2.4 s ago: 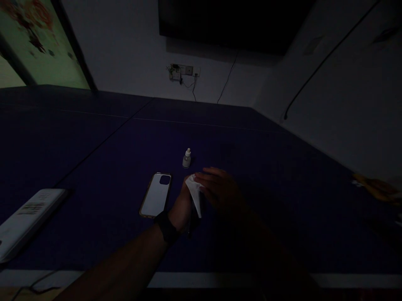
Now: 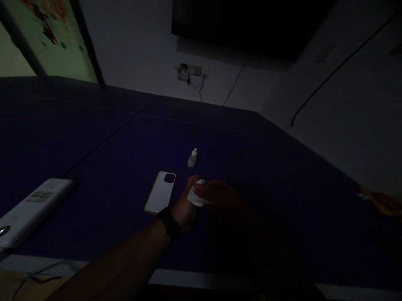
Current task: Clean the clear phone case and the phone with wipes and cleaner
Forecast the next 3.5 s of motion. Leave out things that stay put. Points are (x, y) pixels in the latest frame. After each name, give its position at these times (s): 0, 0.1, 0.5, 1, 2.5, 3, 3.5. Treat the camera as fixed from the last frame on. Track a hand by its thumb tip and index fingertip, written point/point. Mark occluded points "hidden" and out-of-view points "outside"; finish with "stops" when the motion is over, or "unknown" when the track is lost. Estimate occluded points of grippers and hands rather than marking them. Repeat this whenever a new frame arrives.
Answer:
blue smartphone: hidden (194, 211) (193, 213) (195, 205) (194, 210) (195, 207) (196, 193)
white wipe: (196, 194) (197, 194) (196, 199) (196, 206) (199, 194) (198, 197) (195, 215)
right hand: (203, 205)/(191, 192) (205, 204)/(192, 192) (205, 207)/(192, 195) (204, 214)/(190, 204) (205, 204)/(193, 197) (207, 204)/(193, 196) (202, 230)/(188, 222)

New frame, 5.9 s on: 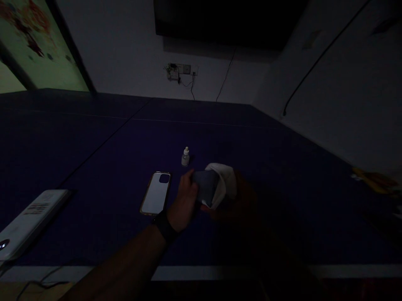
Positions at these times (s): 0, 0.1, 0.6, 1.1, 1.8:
blue smartphone: (209, 186) (208, 185) (200, 195) (202, 208) (200, 208)
white wipe: (222, 182) (220, 179) (217, 178) (208, 194) (209, 197)
right hand: (198, 205)/(209, 171) (199, 202)/(209, 172) (213, 181)/(204, 174) (212, 206)/(199, 186) (211, 208)/(201, 187)

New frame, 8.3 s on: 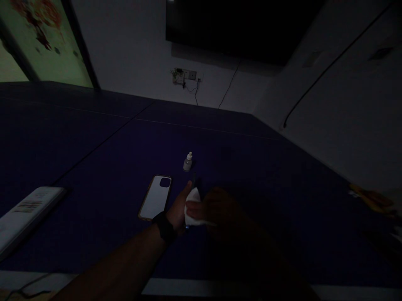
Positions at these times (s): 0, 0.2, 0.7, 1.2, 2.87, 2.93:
blue smartphone: (191, 207) (191, 212) (188, 194) (211, 186) (201, 209) (201, 208)
white wipe: (194, 207) (196, 197) (186, 206) (230, 190) (222, 196) (221, 196)
left hand: (196, 179)/(204, 204) (194, 178)/(200, 199) (194, 185)/(202, 200) (206, 192)/(198, 193) (211, 223)/(211, 196) (210, 223)/(211, 195)
right hand: (203, 221)/(185, 213) (203, 215)/(187, 205) (191, 224)/(177, 207) (205, 208)/(215, 174) (223, 195)/(205, 183) (222, 192)/(204, 182)

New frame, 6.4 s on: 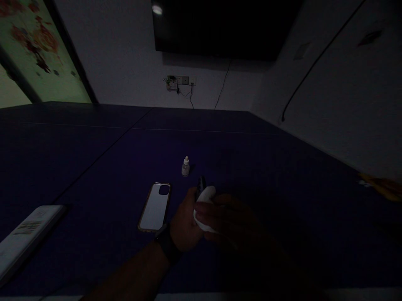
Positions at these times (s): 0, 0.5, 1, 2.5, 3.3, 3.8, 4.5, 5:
white wipe: (205, 210) (225, 181) (222, 181) (206, 185) (208, 183) (200, 186) (202, 186) (197, 186)
right hand: (207, 225)/(194, 208) (213, 183)/(210, 178) (217, 180)/(210, 172) (213, 197)/(199, 186) (212, 191)/(204, 182) (205, 194)/(193, 186) (204, 200)/(190, 188) (203, 198)/(190, 186)

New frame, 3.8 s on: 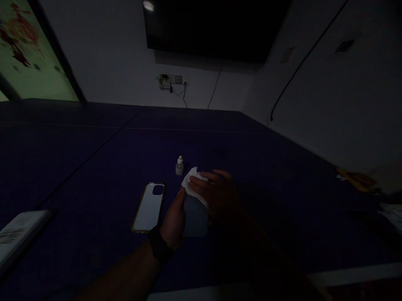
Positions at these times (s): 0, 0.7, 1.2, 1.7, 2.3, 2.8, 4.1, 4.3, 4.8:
white wipe: (194, 185) (196, 185) (191, 185) (201, 182) (187, 197) (195, 192) (191, 193) (194, 198) (189, 192)
right hand: (199, 192)/(187, 185) (198, 199)/(184, 187) (197, 196)/(184, 185) (202, 195)/(189, 183) (196, 212)/(176, 201) (199, 209)/(183, 201) (198, 208)/(180, 197) (198, 212)/(180, 202) (196, 210)/(179, 198)

